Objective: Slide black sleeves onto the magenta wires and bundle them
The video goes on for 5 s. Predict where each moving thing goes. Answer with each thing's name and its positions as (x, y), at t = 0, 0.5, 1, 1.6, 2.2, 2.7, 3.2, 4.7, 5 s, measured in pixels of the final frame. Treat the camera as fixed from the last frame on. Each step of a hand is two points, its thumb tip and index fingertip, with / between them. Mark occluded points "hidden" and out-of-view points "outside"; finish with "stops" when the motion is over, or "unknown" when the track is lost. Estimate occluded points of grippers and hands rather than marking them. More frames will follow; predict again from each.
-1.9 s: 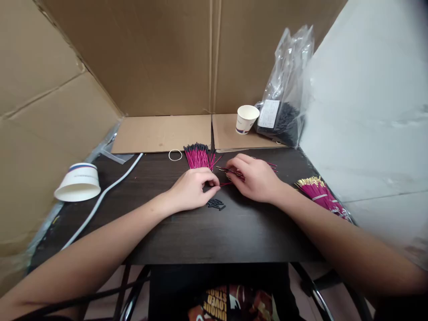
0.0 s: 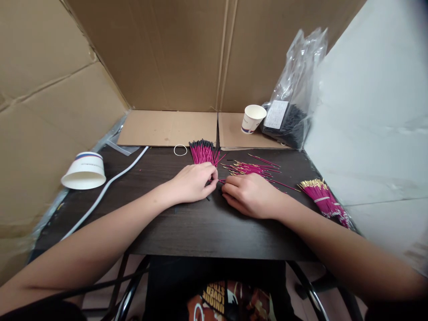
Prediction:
magenta wire with gold tip: (221, 181) (221, 181) (225, 171) (226, 166) (226, 166) (227, 168) (227, 168) (225, 172) (225, 172)
left hand: (215, 181)/(213, 182) (215, 181)/(213, 182) (215, 176)/(213, 177) (216, 172)/(214, 174) (216, 173)/(214, 175) (215, 175)/(214, 177) stops
right hand: (225, 196)/(230, 196) (228, 190)/(229, 190) (243, 159)/(245, 157) (236, 158)/(237, 158) (236, 160)/(236, 160) (235, 165)/(234, 163) (234, 164)/(234, 164) (230, 169)/(232, 167) (231, 169)/(232, 168)

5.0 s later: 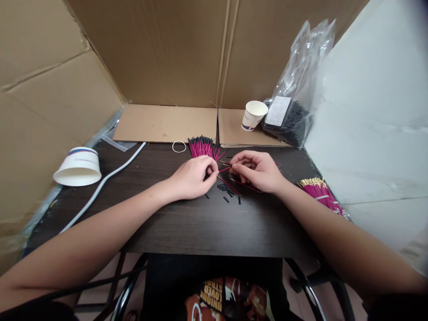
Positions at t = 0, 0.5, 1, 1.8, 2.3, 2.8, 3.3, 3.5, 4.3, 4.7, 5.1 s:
magenta wire with gold tip: (225, 169) (225, 169) (202, 154) hidden hidden hidden hidden hidden hidden hidden hidden
left hand: (216, 174)/(214, 175) (216, 175)/(214, 176) (198, 154)/(196, 156) (196, 153)/(191, 150) (198, 153)/(188, 143) (198, 153)/(189, 143) (198, 153)/(189, 142) (198, 153)/(189, 142) (205, 159)/(201, 155) (210, 184)/(210, 185) (206, 198)/(208, 196)
right hand: (231, 167)/(232, 166) (231, 165)/(232, 164) (232, 164)/(233, 161) (220, 184)/(217, 164) (217, 187)/(213, 163) (217, 190)/(212, 165) (217, 193)/(210, 169) (217, 193)/(210, 169) (237, 173)/(240, 174) (249, 167)/(252, 168) (271, 168)/(272, 166)

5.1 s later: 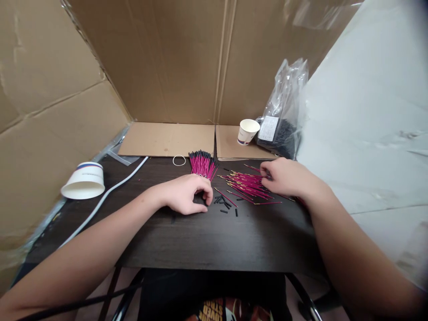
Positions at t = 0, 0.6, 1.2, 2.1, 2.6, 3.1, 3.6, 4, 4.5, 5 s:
magenta wire with gold tip: hidden hidden hidden hidden (239, 172) (226, 171) (226, 173) (225, 173) (225, 175) (225, 177)
short black sleeve: (207, 209) hidden hidden hidden hidden hidden hidden hidden hidden (217, 176)
left hand: (205, 210)/(207, 208) (210, 204)/(207, 206) (210, 203)/(207, 204) (211, 203)/(208, 204) (213, 194)/(209, 197) (213, 175)/(215, 172) (213, 175)/(214, 175) (213, 175)/(215, 175) (213, 175)/(215, 175) (215, 179)/(216, 179)
right hand: (266, 180)/(268, 178) (285, 194)/(286, 195) (276, 190)/(276, 191) (256, 173)/(244, 173) (244, 171)/(243, 173) (234, 173)/(232, 175) (233, 174)/(232, 177) (233, 175)/(232, 177) stops

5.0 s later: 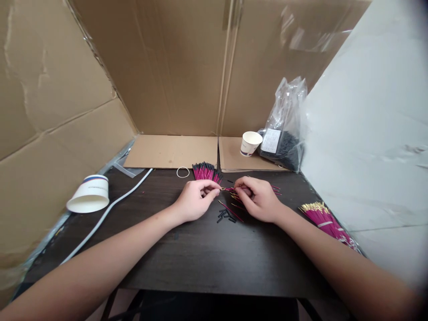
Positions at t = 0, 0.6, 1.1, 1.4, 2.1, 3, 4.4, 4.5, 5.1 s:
magenta wire with gold tip: (230, 189) (229, 189) (229, 189) (229, 190) (231, 183) (232, 183) (208, 182) (209, 183) hidden
short black sleeve: (221, 188) (223, 189) (224, 190) (224, 191) hidden (229, 197) hidden hidden hidden
left hand: (219, 192)/(221, 191) (221, 194)/(223, 194) (222, 194)/(224, 193) (221, 194)/(222, 194) (222, 194)/(220, 189) (228, 200)/(226, 202) (203, 184)/(198, 188) (203, 184)/(198, 187) (225, 209)/(226, 205)
right hand: (238, 189)/(236, 192) (237, 191)/(235, 193) (235, 192)/(233, 194) (236, 192)/(234, 194) (236, 186)/(236, 187) (230, 189)/(232, 193) (253, 184)/(256, 180) (255, 183)/(258, 179) (258, 183)/(260, 182)

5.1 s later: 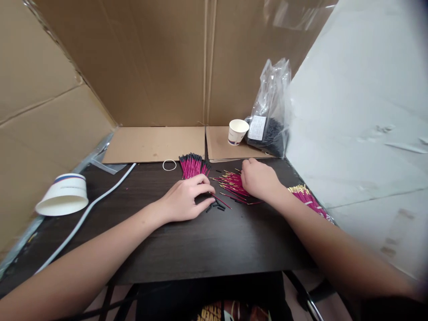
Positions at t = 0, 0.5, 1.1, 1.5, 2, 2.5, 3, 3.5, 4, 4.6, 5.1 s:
magenta wire with gold tip: hidden (232, 174) (223, 180) (222, 181) (220, 181) (220, 182) (219, 182) (218, 185) stops
left hand: (213, 200)/(214, 195) (213, 203)/(213, 202) (205, 206)/(202, 203) (201, 207)/(200, 206) (202, 206)/(203, 206) (211, 187)/(211, 183) (212, 188)/(208, 183) (212, 188)/(207, 184) (212, 190)/(209, 187) stops
right hand: (245, 172)/(247, 171) (232, 173)/(231, 173) (223, 177)/(220, 178) (223, 182)/(215, 180) (220, 184)/(216, 183) (224, 185)/(221, 185) (226, 185)/(222, 185) (225, 187)/(221, 188) (223, 189)/(219, 189) stops

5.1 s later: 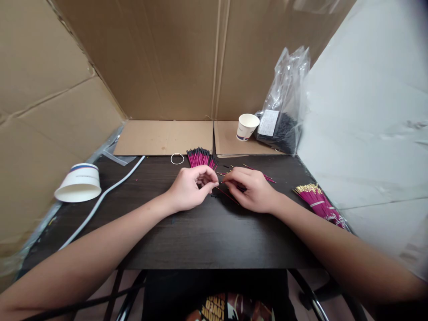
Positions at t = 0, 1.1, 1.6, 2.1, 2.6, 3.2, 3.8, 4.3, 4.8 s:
magenta wire with gold tip: (223, 182) (224, 183) (223, 178) (226, 173) (212, 173) hidden hidden hidden hidden
left hand: (219, 185)/(216, 183) (220, 186)/(217, 183) (219, 184)/(214, 177) (224, 189)/(221, 188) (210, 171)/(204, 181) (202, 169)/(192, 178) (215, 188)/(214, 188) (216, 194)/(216, 193) (217, 196)/(218, 197)
right hand: (229, 184)/(225, 185) (229, 185)/(224, 185) (229, 181)/(226, 180) (224, 179)/(223, 180) (226, 178)/(226, 179) (236, 174)/(236, 173) (239, 172)/(239, 172) (236, 168)/(236, 168) (230, 178)/(225, 176)

